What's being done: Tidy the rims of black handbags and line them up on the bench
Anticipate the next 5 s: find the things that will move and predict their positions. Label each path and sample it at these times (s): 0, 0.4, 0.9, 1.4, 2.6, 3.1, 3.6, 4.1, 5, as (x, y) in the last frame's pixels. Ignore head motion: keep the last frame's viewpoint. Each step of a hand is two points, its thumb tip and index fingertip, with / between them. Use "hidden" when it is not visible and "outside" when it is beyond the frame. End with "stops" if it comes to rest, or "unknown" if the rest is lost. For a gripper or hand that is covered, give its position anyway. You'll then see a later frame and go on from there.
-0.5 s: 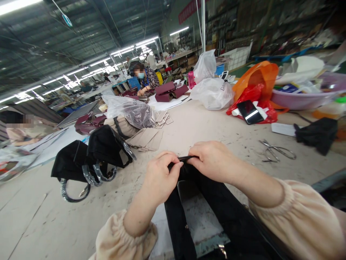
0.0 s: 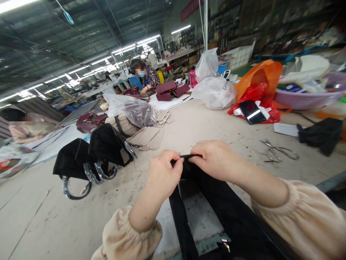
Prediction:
black handbag with gold clasp: (211, 208) (213, 207) (210, 210) (204, 215) (203, 210) (204, 209) (202, 209) (206, 207) (206, 208)
left hand: (179, 159)/(181, 161) (179, 159)/(180, 161) (176, 160)/(178, 162) (172, 167)/(170, 157) (167, 164)/(164, 173) (168, 162)/(164, 169) (169, 161)/(169, 158) (173, 156)/(178, 157) (176, 159)/(179, 153)
right hand: (191, 157)/(199, 162) (191, 157)/(198, 162) (185, 156)/(192, 160) (184, 159)/(188, 162) (185, 158)/(190, 162) (182, 159)/(185, 160) (178, 157)/(185, 161) (180, 156)/(187, 159) (183, 155)/(188, 159)

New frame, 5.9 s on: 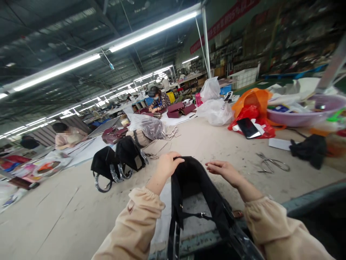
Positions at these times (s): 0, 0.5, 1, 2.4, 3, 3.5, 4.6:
left hand: (183, 159)/(183, 158) (182, 157)/(184, 159) (185, 159)/(184, 159) (178, 160)/(176, 162) (175, 164)/(177, 162) (176, 164)/(177, 160) (176, 164)/(171, 167)
right hand: (209, 166)/(206, 167) (209, 169)/(205, 171) (210, 174)/(207, 176) (189, 160)/(191, 156) (193, 160)/(201, 158) (192, 161)/(198, 158) unknown

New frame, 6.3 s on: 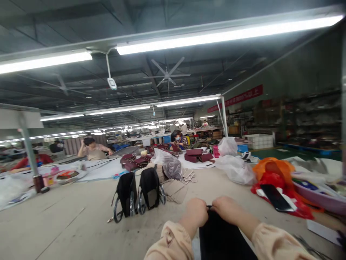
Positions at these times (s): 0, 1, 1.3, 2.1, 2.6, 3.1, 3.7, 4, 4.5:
black handbag with gold clasp: (222, 237) (230, 253) outside (217, 251) (218, 256) outside outside outside outside
left hand: (210, 209)/(206, 211) (217, 230)/(207, 227) (210, 242)/(209, 250) unknown
right hand: (216, 209)/(219, 212) (234, 214)/(236, 222) outside outside outside outside (239, 236)/(236, 236) outside/(243, 249) outside

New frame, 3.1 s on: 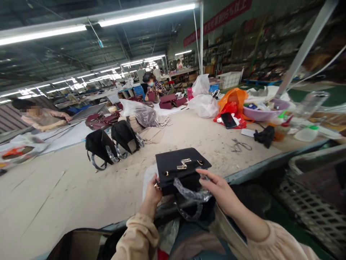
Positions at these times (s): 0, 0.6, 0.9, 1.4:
left hand: (158, 175)/(164, 175) (189, 223)/(195, 220) (192, 211)/(198, 206) (182, 199)/(180, 202)
right hand: (200, 181)/(196, 171) (193, 148)/(192, 149) (199, 159)/(195, 155) (209, 190)/(207, 183)

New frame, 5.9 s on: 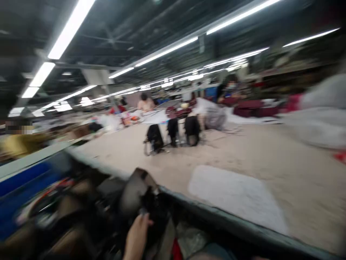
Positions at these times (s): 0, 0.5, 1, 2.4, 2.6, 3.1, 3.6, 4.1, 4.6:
black handbag with loose lining: hidden hidden (268, 189) (268, 195) (267, 195) (266, 191) (275, 184) (282, 189) (281, 188)

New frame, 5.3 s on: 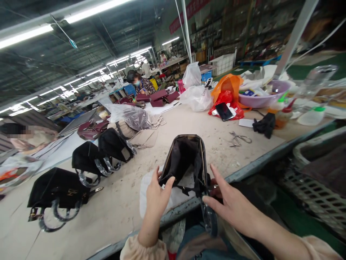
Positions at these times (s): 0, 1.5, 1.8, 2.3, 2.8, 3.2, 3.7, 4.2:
left hand: (168, 178)/(158, 168) (161, 182)/(165, 183) (162, 183)/(164, 178) (164, 177)/(165, 172) stops
right hand: (207, 194)/(213, 163) (161, 181)/(154, 180) (159, 178)/(161, 182) (163, 171)/(165, 174) (163, 170)/(168, 172) (165, 173)/(162, 174) (163, 170)/(167, 174) (164, 169)/(168, 172)

